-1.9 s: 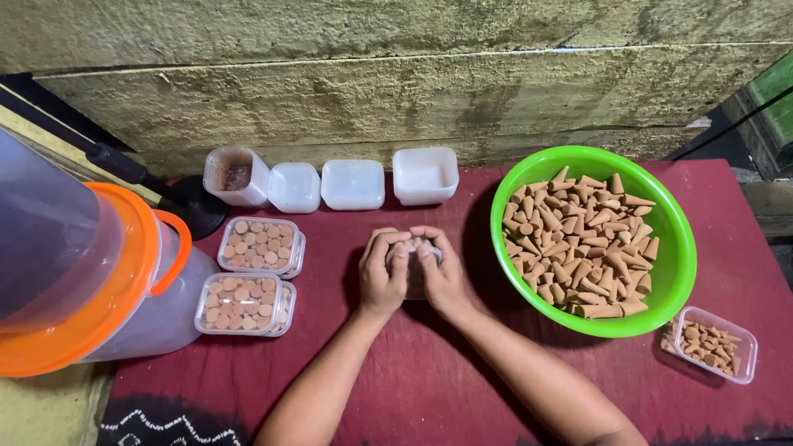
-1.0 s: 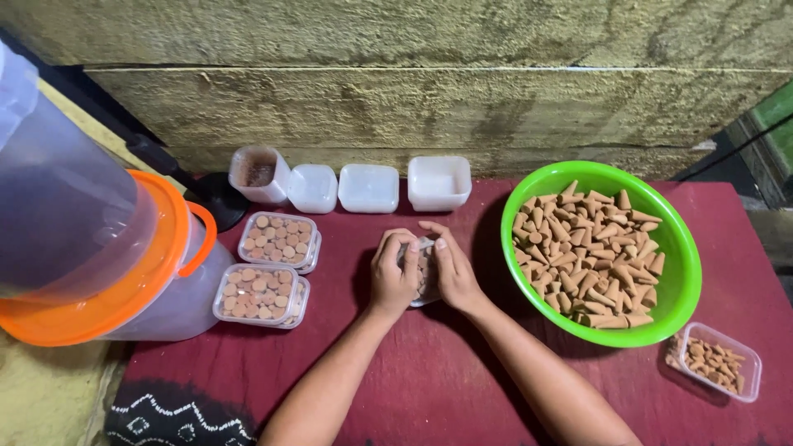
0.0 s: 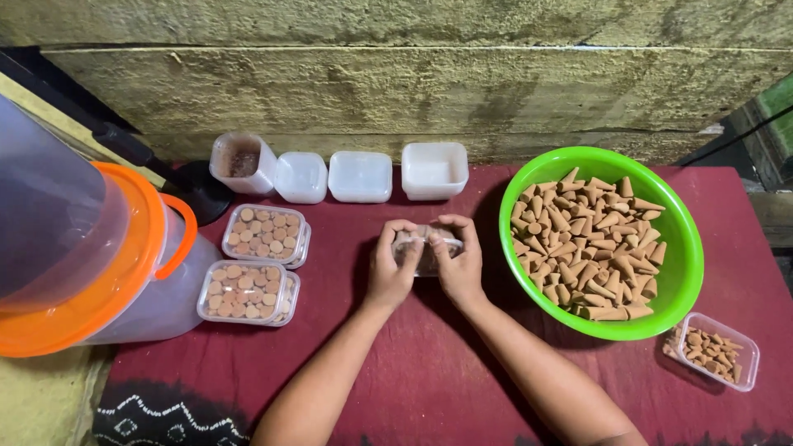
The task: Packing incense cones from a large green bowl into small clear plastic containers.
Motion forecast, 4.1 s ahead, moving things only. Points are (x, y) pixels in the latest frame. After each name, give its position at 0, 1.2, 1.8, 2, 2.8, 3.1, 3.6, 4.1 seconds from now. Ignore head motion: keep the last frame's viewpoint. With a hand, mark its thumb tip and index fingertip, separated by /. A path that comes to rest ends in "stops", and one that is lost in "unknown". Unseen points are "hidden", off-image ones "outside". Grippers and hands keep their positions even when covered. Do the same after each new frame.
clear lidded container packed with incense cones: (426, 250) (424, 249) (421, 257) (424, 257) (419, 255) (416, 250) (410, 231) (413, 232)
left hand: (420, 240)/(415, 227) (399, 230)/(407, 228) (408, 237)/(411, 227) (405, 238)/(412, 232) (400, 224)/(404, 225) (378, 223)/(396, 222) (386, 218)/(388, 206) (401, 230)/(391, 192)
right hand: (433, 232)/(442, 216) (450, 223)/(433, 205) (434, 239)/(425, 221) (446, 237)/(423, 220) (417, 238)/(414, 229) (444, 229)/(420, 212) (410, 256)/(439, 197) (414, 258)/(428, 222)

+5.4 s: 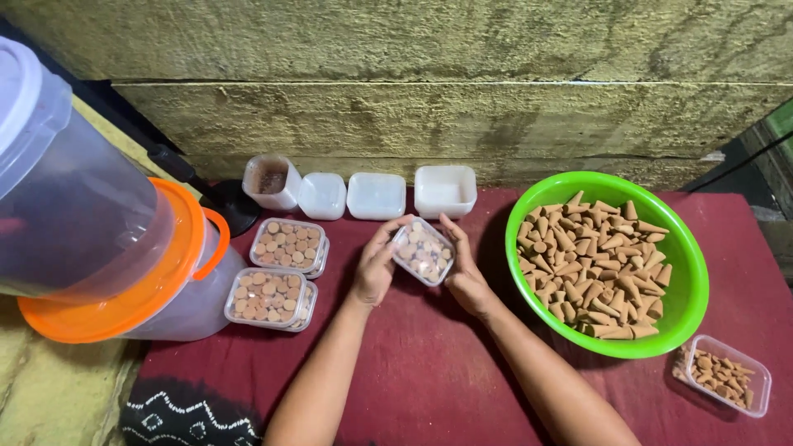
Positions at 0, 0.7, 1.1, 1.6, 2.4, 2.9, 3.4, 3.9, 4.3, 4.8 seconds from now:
clear lidded container packed with incense cones: (423, 250) (430, 247) (420, 245) (422, 245) (425, 242) (425, 241) (427, 247) (395, 245) (336, 258) (267, 220)
left hand: (397, 245)/(409, 216) (420, 249)/(411, 216) (410, 243)/(397, 219) (414, 245)/(403, 221) (383, 238)/(398, 224) (406, 239)/(402, 217) (389, 229)/(408, 227) (368, 267)/(351, 207) (317, 301)/(284, 212) (233, 240)/(221, 198)
right hand: (444, 283)/(445, 214) (440, 249)/(444, 222) (432, 264)/(447, 222) (425, 265)/(440, 223) (425, 268)/(447, 228) (426, 265)/(443, 227) (426, 269)/(441, 232) (399, 278)/(406, 214) (358, 296)/(363, 216) (293, 249)/(278, 190)

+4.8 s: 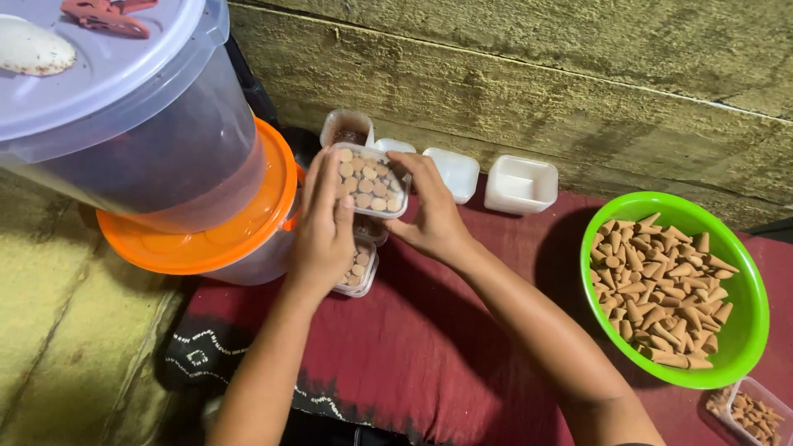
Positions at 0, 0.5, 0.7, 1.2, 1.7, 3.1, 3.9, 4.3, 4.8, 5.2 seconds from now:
clear lidded container packed with incense cones: (368, 181) (360, 199) stops
large green bowl of incense cones: (674, 290) (674, 290) (674, 290) (674, 290) (647, 281) (593, 311) (603, 311) stops
left hand: (341, 196)/(336, 149) (357, 214)/(345, 185) (357, 213)/(348, 184) (371, 242)/(370, 237) (588, 258)/(578, 246) (513, 270)/(507, 279) (513, 270)/(506, 280) (489, 266)/(485, 297) (493, 257)/(501, 260) (494, 257)/(500, 261)
right hand: (384, 215)/(390, 152) (373, 235)/(377, 183) (371, 233)/(380, 182) (561, 302)/(582, 259) (758, 316)/(773, 304) (593, 378)/(569, 320) (621, 335)/(618, 294) (591, 238)/(592, 236) (495, 195)/(506, 186) (593, 240)/(607, 227)

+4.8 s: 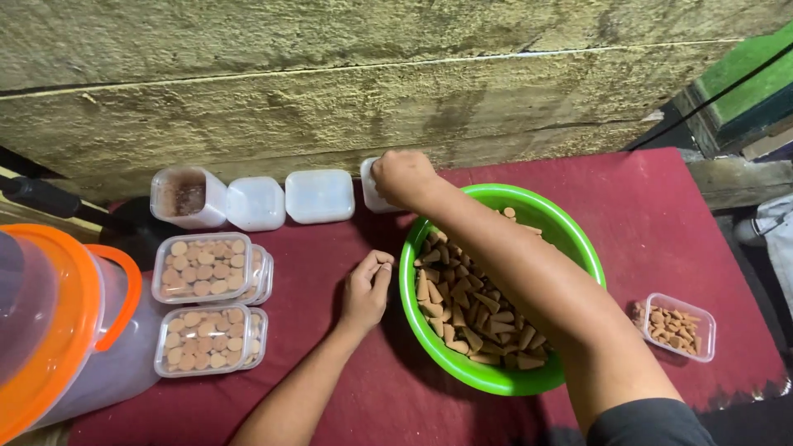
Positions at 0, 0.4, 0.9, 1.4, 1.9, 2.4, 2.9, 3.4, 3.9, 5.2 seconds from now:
left hand: (386, 266)/(395, 266) (388, 265)/(395, 266) (409, 287)/(400, 307) (375, 273)/(386, 296) (551, 303)/(543, 240) (460, 347)/(486, 324) (473, 294)/(483, 258) (414, 244)/(417, 219) (403, 264)/(409, 250) (410, 302)/(409, 305)
right hand: (381, 194)/(388, 182) (467, 220)/(477, 201) (448, 345)/(431, 273) (530, 267)/(517, 236) (571, 237)/(566, 215) (579, 242)/(574, 220) (483, 330)/(495, 252) (447, 238)/(451, 214) (494, 290)/(489, 279) (490, 341)/(478, 322)

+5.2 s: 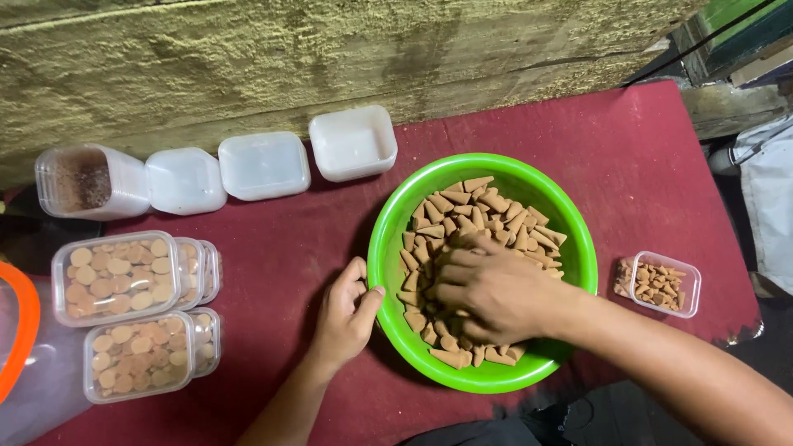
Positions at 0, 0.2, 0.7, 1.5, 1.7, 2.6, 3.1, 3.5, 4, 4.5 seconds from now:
left hand: (379, 290)/(379, 293) (381, 286)/(385, 302) (377, 283)/(373, 313) stops
right hand: (469, 327)/(455, 306) (500, 297)/(492, 267) (425, 325)/(437, 305) (437, 283)/(439, 279) (438, 292)/(426, 285) (436, 282)/(438, 272) (459, 311)/(437, 302) (491, 286)/(468, 275) (400, 279)/(404, 252) (483, 309)/(464, 306)

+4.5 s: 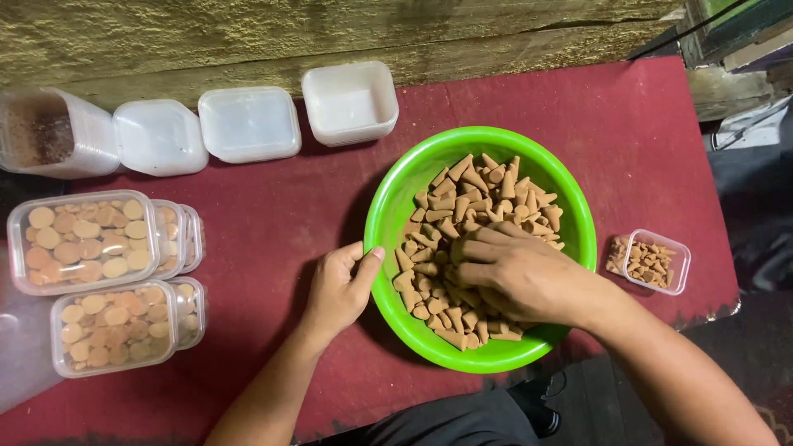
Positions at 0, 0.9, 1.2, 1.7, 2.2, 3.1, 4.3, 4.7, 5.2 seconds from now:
small brown incense cone piece: hidden hidden hidden hidden hidden hidden (443, 237) (487, 258) hidden
left hand: (378, 253)/(371, 283) (365, 279)/(361, 298) (370, 279)/(364, 297) (370, 280)/(374, 285) (374, 282)/(373, 296) (375, 281)/(375, 292) (362, 279)/(333, 252) (491, 269)/(502, 257) (550, 262)/(557, 259)
right hand: (483, 286)/(464, 282) (432, 263)/(438, 267) (422, 235)/(421, 235) (421, 258)/(433, 258) (419, 262)/(427, 258) (411, 256)/(406, 260) (449, 243)/(452, 246) (477, 262)/(476, 258) (640, 264)/(650, 268)

